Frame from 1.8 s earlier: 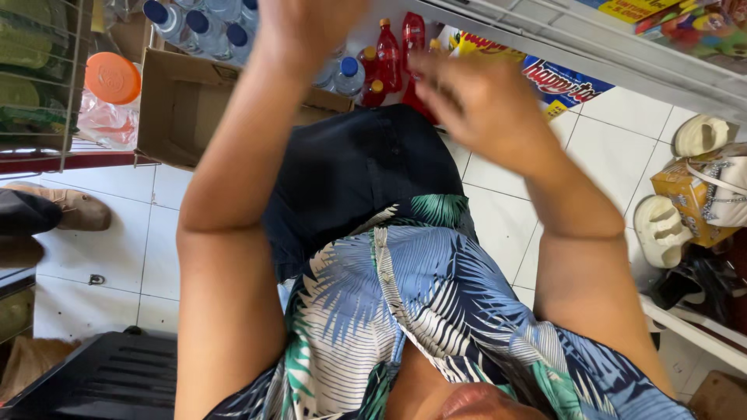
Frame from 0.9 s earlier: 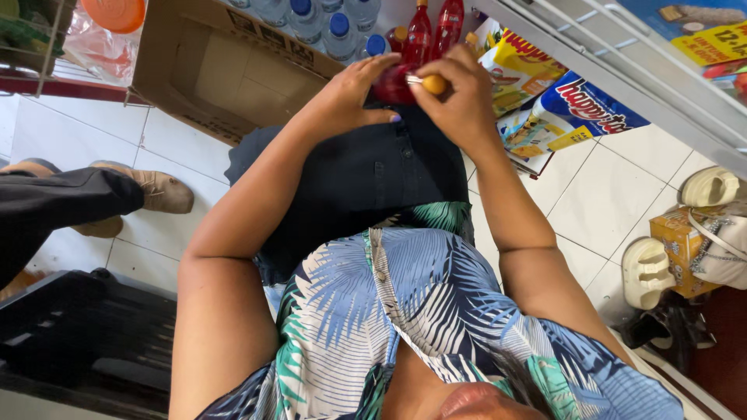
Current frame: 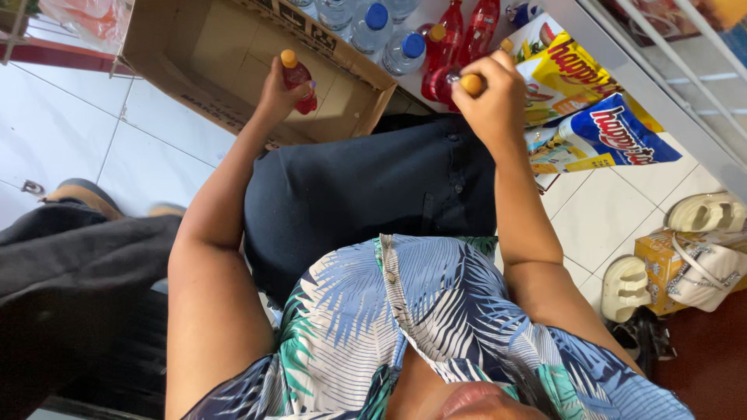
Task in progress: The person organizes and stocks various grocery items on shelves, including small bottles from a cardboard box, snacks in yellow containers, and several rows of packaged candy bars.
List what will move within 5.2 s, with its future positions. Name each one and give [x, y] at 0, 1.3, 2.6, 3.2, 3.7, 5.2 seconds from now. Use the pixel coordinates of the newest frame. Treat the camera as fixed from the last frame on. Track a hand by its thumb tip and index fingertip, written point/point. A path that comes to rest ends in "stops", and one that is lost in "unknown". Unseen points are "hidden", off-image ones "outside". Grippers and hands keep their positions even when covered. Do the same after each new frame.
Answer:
small red drink bottle with yellow cap: [298, 84] [308, 97] hidden [311, 111] stops
small red drink bottle with yellow cap: [448, 84] [331, 102] stops
small red drink bottle with yellow cap: [449, 29] [449, 29] [428, 60] [425, 78] [426, 91] [390, 83]
small red drink bottle with yellow cap: [480, 29] [480, 29] [480, 29] [480, 29] [480, 29] [439, 57]
left hand: [311, 87]/[291, 65] [309, 93]/[308, 73] [410, 59]/[418, 41] [407, 95]/[411, 73] [411, 79]/[416, 69] [401, 70]/[397, 58]
right hand: [456, 83]/[466, 75] [393, 62]/[394, 53] [423, 23]/[434, 12] [424, 79]/[431, 70] [433, 86]/[445, 72] [450, 64]/[450, 60]

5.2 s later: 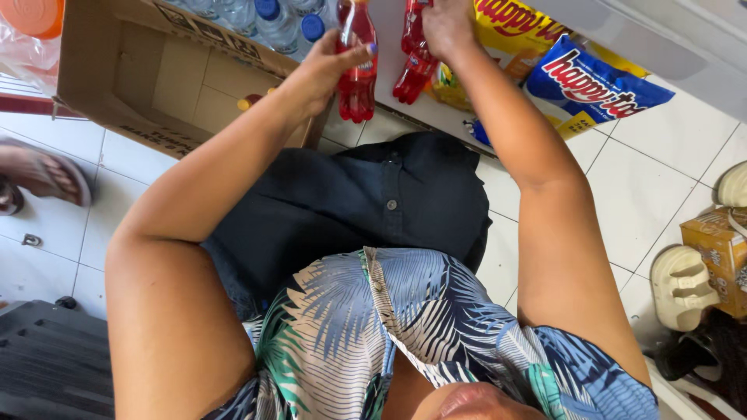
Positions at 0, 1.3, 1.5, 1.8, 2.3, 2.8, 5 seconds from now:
small red drink bottle with yellow cap: [249, 104] [249, 104] [249, 104] [249, 104] [249, 104] [249, 104] [406, 60]
small red drink bottle with yellow cap: [357, 64] [387, 75] [385, 77] [365, 40] stops
small red drink bottle with yellow cap: [414, 28] [393, 46] [377, 1] stops
small red drink bottle with yellow cap: [414, 77] [429, 44] [432, 39] [430, 25] [422, 60] [390, 75] hidden
left hand: [368, 47]/[364, 33] [400, 89]/[370, 59] [404, 92]/[371, 79] [434, 119]/[430, 85] [396, 57]/[399, 34] [347, 68]/[355, 41] [413, 65]/[408, 47]
right hand: [432, 37]/[431, 33] [388, 33]/[402, 24] [400, 10]/[411, 5] [404, 9]/[416, 1] [422, 32]/[435, 22] [421, 60]/[444, 50] unknown

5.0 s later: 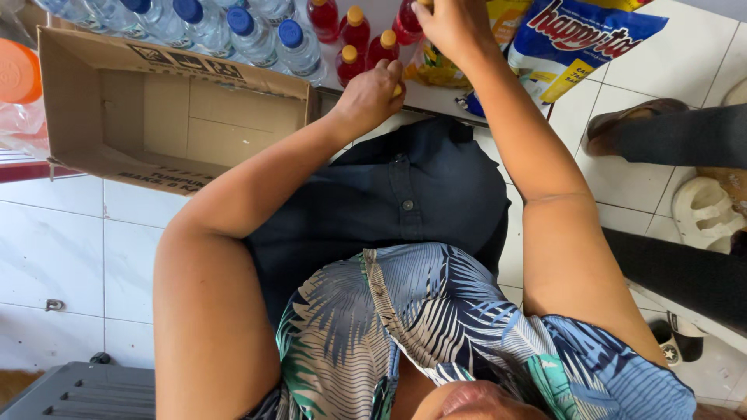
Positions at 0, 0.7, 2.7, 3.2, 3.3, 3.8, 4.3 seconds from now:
small red drink bottle with yellow cap: [393, 90] [407, 76] [412, 105] stops
left hand: [401, 93]/[394, 78] [400, 82]/[401, 72] [326, 73]/[322, 31] [330, 64]/[310, 37] [332, 64]/[313, 37] [340, 54]/[321, 22] [336, 90]/[320, 34]

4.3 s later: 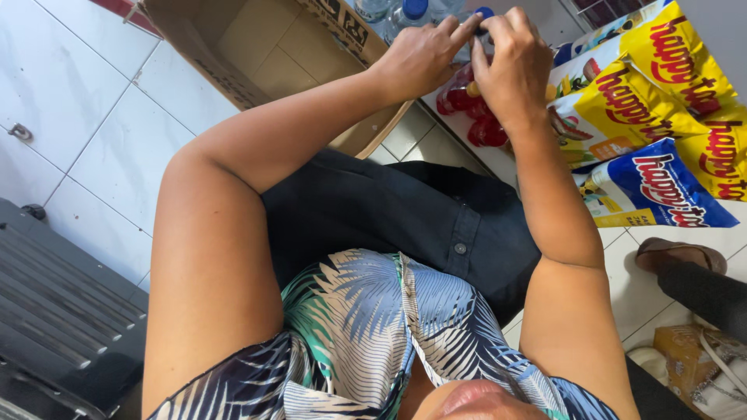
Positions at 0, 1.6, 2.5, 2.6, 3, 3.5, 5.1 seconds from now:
left hand: [450, 66]/[477, 7] outside [541, 23]/outside [545, 15]/outside outside [369, 6]/outside outside
right hand: [477, 44]/[485, 28] [690, 26]/outside [571, 46]/[588, 38] [572, 38]/[586, 35] outside outside outside

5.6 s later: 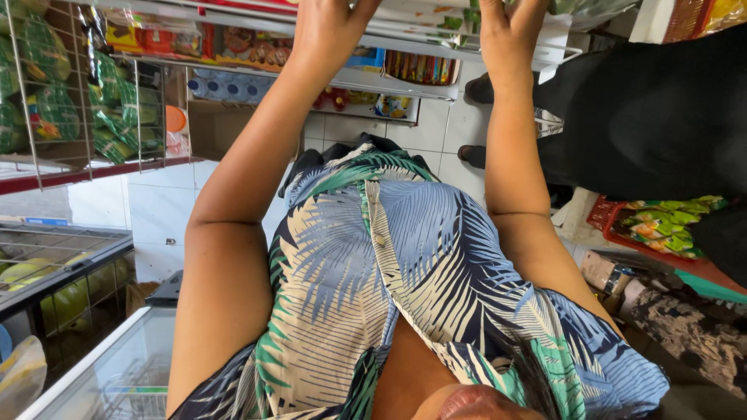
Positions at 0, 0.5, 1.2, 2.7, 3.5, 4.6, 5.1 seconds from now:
yellow Momogi snack box: [493, 14] [493, 14] [493, 14] [273, 102] [260, 119] [286, 126] [294, 134]
green and white biscuit stick boxes: [426, 12] [439, 21] [439, 21] hidden hidden hidden hidden
right hand: outside [462, 37]/outside [272, 147]/[270, 113] [289, 146]/[305, 140] [271, 143]/[265, 121] [229, 137]/[225, 132] [236, 133]/[233, 126]

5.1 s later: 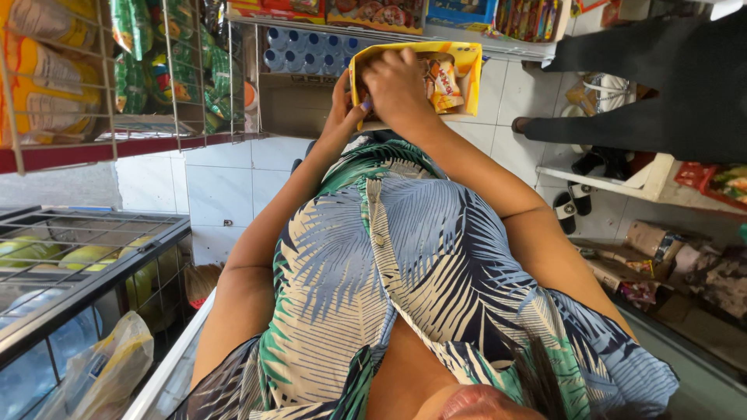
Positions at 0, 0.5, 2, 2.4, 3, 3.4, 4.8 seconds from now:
yellow Momogi snack box: [416, 82] [400, 71] [403, 69] [407, 73] [407, 75] [404, 73] outside
left hand: [364, 104]/[345, 70] [352, 93]/[339, 67] [359, 95]/[336, 70] [358, 99]/[339, 70] [358, 100]/[341, 72] [359, 100]/[335, 70] [369, 53]/outside
right hand: [370, 80]/[366, 73] [421, 77]/[414, 63] [390, 93]/[398, 53] [366, 101]/[356, 80] [394, 96]/[394, 68] [407, 96]/[402, 62] [501, 27]/outside

